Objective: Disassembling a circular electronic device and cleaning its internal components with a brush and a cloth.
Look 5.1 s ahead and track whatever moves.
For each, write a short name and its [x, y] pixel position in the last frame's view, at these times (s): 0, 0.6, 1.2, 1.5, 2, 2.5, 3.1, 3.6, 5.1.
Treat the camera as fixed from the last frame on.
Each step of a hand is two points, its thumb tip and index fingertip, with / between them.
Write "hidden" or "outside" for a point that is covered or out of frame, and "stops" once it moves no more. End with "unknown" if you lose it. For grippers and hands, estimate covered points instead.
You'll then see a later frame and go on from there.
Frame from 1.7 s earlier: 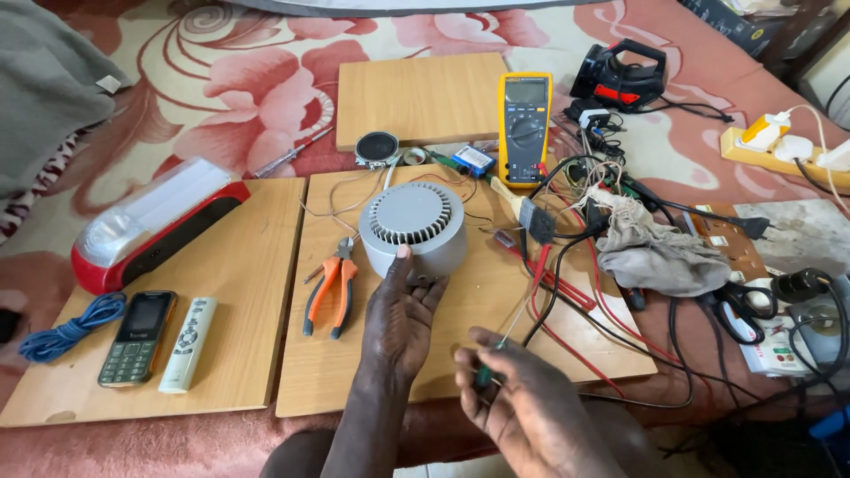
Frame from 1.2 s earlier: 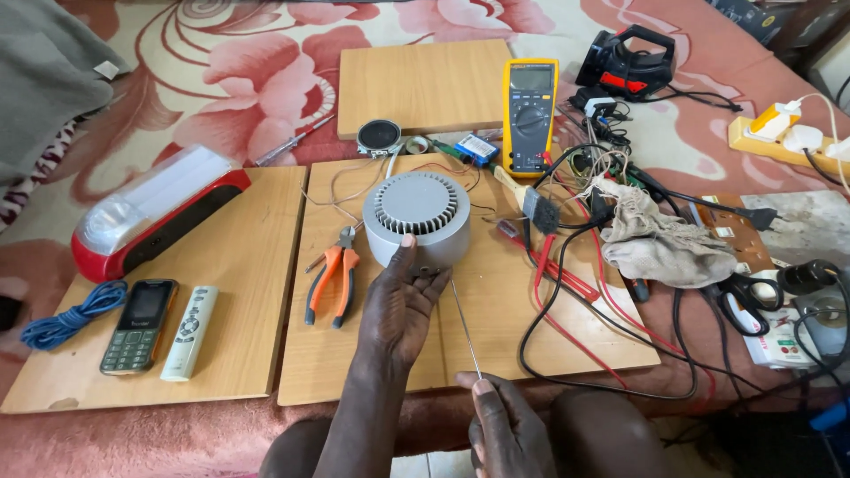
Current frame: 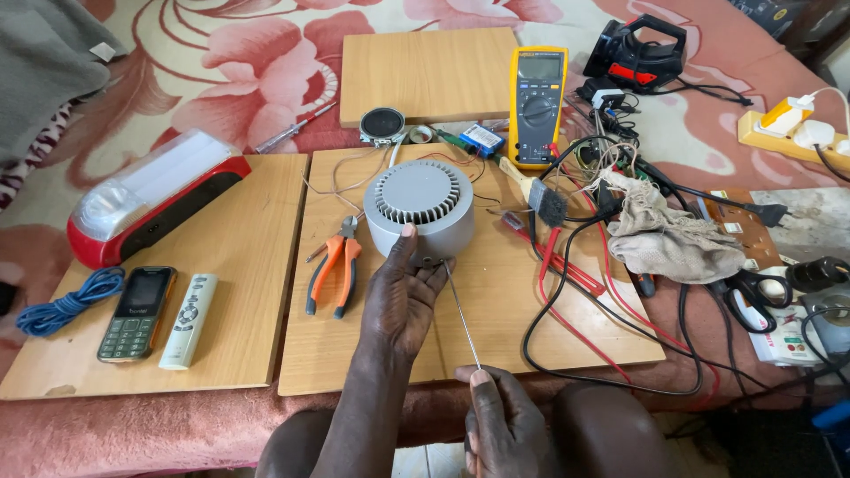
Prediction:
green-handled screwdriver: [474, 356] [473, 354] [475, 362] [476, 347] [476, 346] [477, 335] [493, 341] stops
right hand: [481, 374]/[453, 374] [480, 374]/[453, 372] [470, 376]/[473, 353] [494, 351]/[455, 336] [481, 346]/[446, 330] [489, 348]/[462, 342] [508, 350]/[496, 337] [513, 340]/[497, 328] [503, 366]/[488, 344]

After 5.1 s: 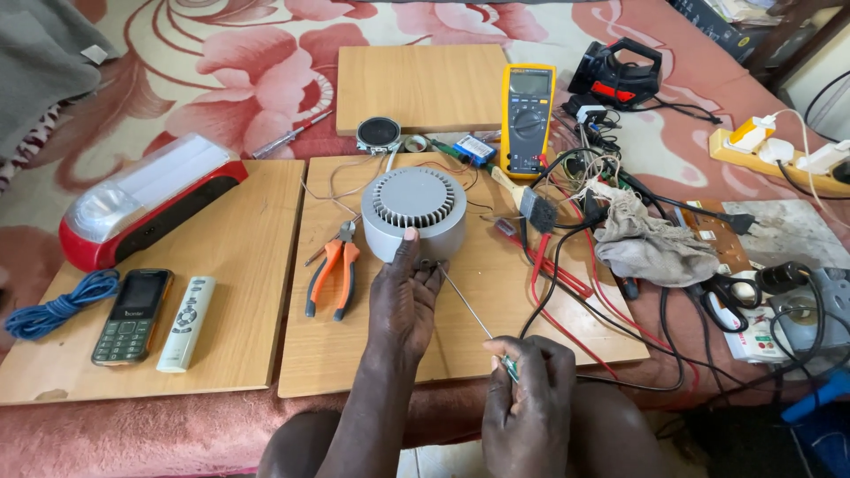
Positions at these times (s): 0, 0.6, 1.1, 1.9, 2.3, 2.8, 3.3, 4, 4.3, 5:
round silver vented cover: [413, 212] [415, 213] [414, 214] [414, 212] [419, 212] [420, 214] [450, 250] [438, 234] stops
green-handled screwdriver: [494, 341] [489, 330] [500, 336] [449, 249] [450, 250] [480, 251] [528, 217] [514, 223] [524, 235] [519, 228]
left hand: [411, 236]/[410, 222] [413, 236]/[411, 223] [410, 237]/[409, 222] [418, 226]/[420, 241] [420, 226]/[420, 244] [420, 230]/[421, 244] [413, 230]/[407, 250] [419, 224]/[384, 234] [401, 228]/[366, 228] [416, 239]/[383, 228]
right hand: [502, 365]/[488, 344] [510, 351]/[485, 335] [513, 358]/[497, 323] [442, 261]/[448, 271] [436, 272]/[445, 278] [469, 272]/[475, 273] [514, 228]/[513, 233] [509, 233]/[505, 238] [513, 247]/[508, 252] [513, 240]/[506, 243]

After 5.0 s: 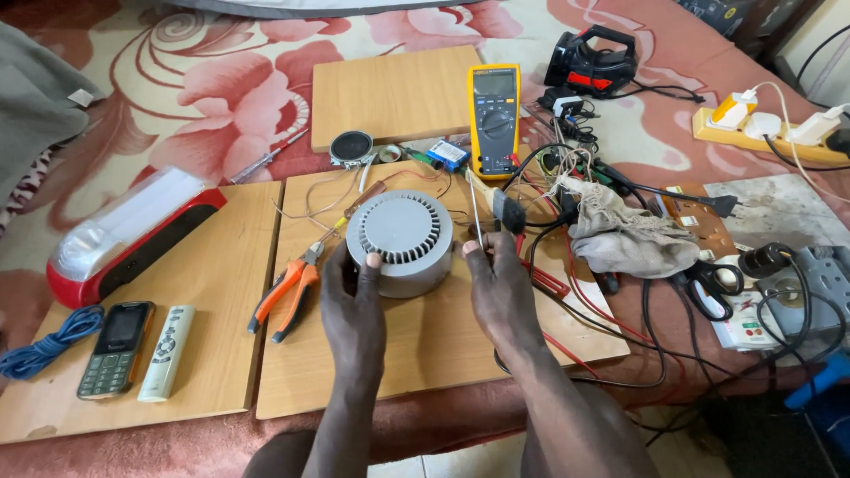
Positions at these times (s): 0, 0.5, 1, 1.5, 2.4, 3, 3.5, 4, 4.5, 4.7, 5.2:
round silver vented cover: [400, 242] [392, 233] [388, 228] stops
green-handled screwdriver: [478, 231] [466, 225] [415, 304] [452, 353] [469, 361] [470, 361] [466, 355] [460, 363] [465, 352] [470, 353] [473, 349]
left hand: [373, 251]/[345, 242] [359, 253]/[340, 256] [378, 289]/[407, 281] [411, 279]/[436, 295] [436, 291]/[434, 290] [434, 290]/[424, 287] [435, 290]/[435, 303] [432, 293]/[438, 313] [440, 291]/[440, 315] [437, 289]/[442, 313] [434, 285]/[443, 313]
right hand: [471, 244]/[468, 246] [457, 238]/[454, 242] [406, 311]/[411, 300] [457, 376]/[441, 362] [494, 374]/[465, 400] [496, 366]/[471, 399] [493, 366]/[464, 389] [497, 368]/[453, 400] [492, 357]/[470, 388] [476, 378]/[479, 365] [480, 371]/[473, 356]

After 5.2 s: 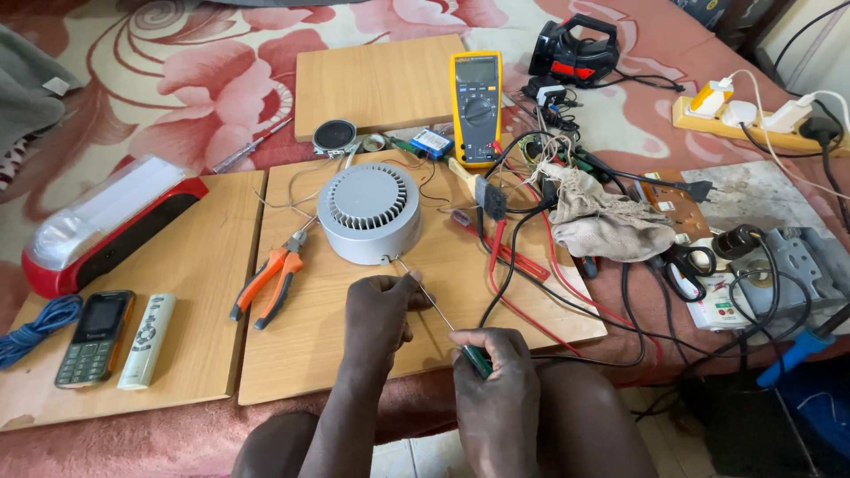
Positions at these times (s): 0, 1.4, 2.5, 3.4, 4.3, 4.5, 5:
round silver vented cover: [369, 212] [369, 212] [369, 212] [373, 194] [393, 160] [394, 125] [296, 185]
green-handled screwdriver: [454, 332] [365, 350] [338, 323] [352, 316] [336, 315] [328, 318] [328, 325]
left hand: [416, 270]/[425, 298] [350, 270]/[362, 281] [310, 253]/[313, 267] [317, 225]/[331, 226] [301, 224]/[324, 222] [300, 219]/[319, 219] [295, 219]/[314, 249]
right hand: [461, 353]/[454, 338] [396, 261]/[402, 261] [407, 222]/[421, 212] [393, 184]/[421, 151] [445, 183]/[442, 180] [437, 171]/[437, 151] [350, 220]/[328, 218]

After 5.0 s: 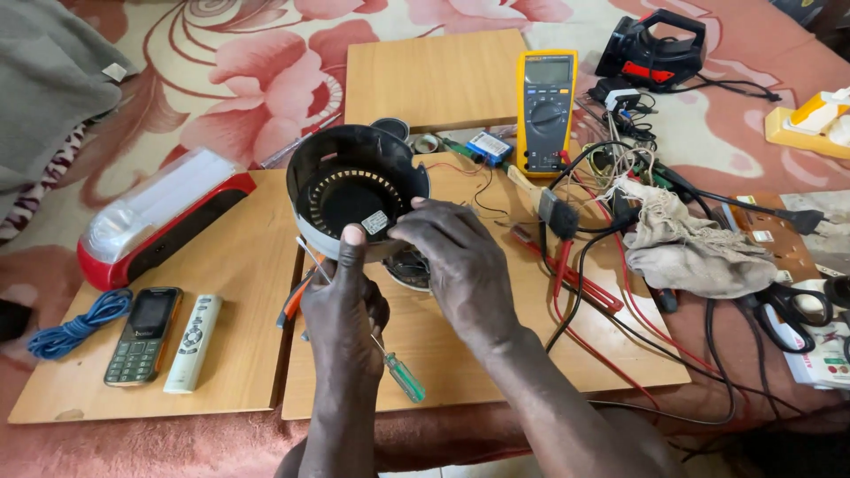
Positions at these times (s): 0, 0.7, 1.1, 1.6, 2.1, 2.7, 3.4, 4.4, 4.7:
round silver vented cover: [356, 193] [275, 224] [347, 174] [338, 185] [350, 179] [375, 174] [383, 171] [353, 167] [324, 165]
green-handled screwdriver: [381, 348] [331, 326] [374, 342] [388, 340] [403, 350] [416, 351] [414, 354] [399, 342] [391, 339]
left hand: [353, 231]/[369, 262] [275, 237]/[294, 295] [334, 235]/[346, 294] [323, 229]/[354, 246] [342, 233]/[367, 297] [366, 231]/[410, 238] [365, 235]/[413, 231] [353, 233]/[366, 229] [326, 228]/[340, 225]
right hand: [411, 235]/[389, 232] [509, 217]/[504, 201] [473, 217]/[465, 234] [420, 266]/[417, 279] [387, 278]/[394, 265] [396, 283]/[406, 278] [412, 279]/[412, 271] [411, 299]/[419, 305] [393, 330]/[390, 328]

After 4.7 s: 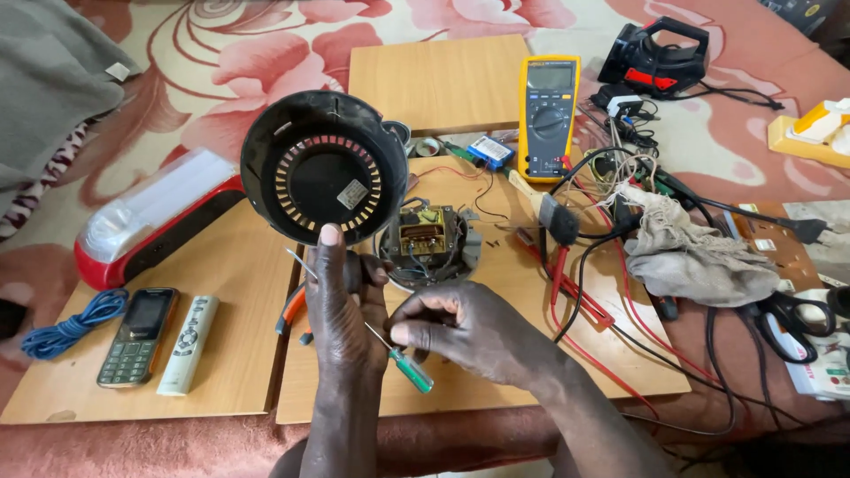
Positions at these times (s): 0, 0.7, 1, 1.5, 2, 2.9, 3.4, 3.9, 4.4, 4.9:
round silver vented cover: [324, 169] [299, 176] [323, 182] [316, 206] [333, 213] [377, 217] [365, 220] [366, 226] stops
green-handled screwdriver: [388, 347] [515, 221] [488, 251] [462, 272] stops
wooden-handled paintbrush: [547, 208] [547, 208] [547, 208] [547, 208] [547, 208] [543, 205] [564, 191] [521, 226] [487, 243] [487, 243]
grey cleaning rag: [693, 259] [693, 259] [693, 259] [693, 259] [693, 259] [693, 259] [693, 259] [693, 259] [722, 268] [694, 244]
left hand: [325, 232]/[339, 229] [273, 234]/[297, 203] [271, 233]/[310, 190] [222, 259]/[296, 178] [231, 257]/[302, 183] [270, 232]/[341, 190] [258, 246]/[336, 188] [259, 229]/[332, 195] [265, 238]/[327, 194] [271, 238]/[331, 193]
right hand: [390, 337]/[388, 334] [510, 236]/[506, 226] [507, 265]/[504, 245] [564, 209]/[574, 197] [525, 227]/[528, 221] [549, 220]/[561, 212] [562, 193]/[566, 191] [512, 203]/[527, 201] [648, 192]/[652, 183] [605, 180]/[609, 170]

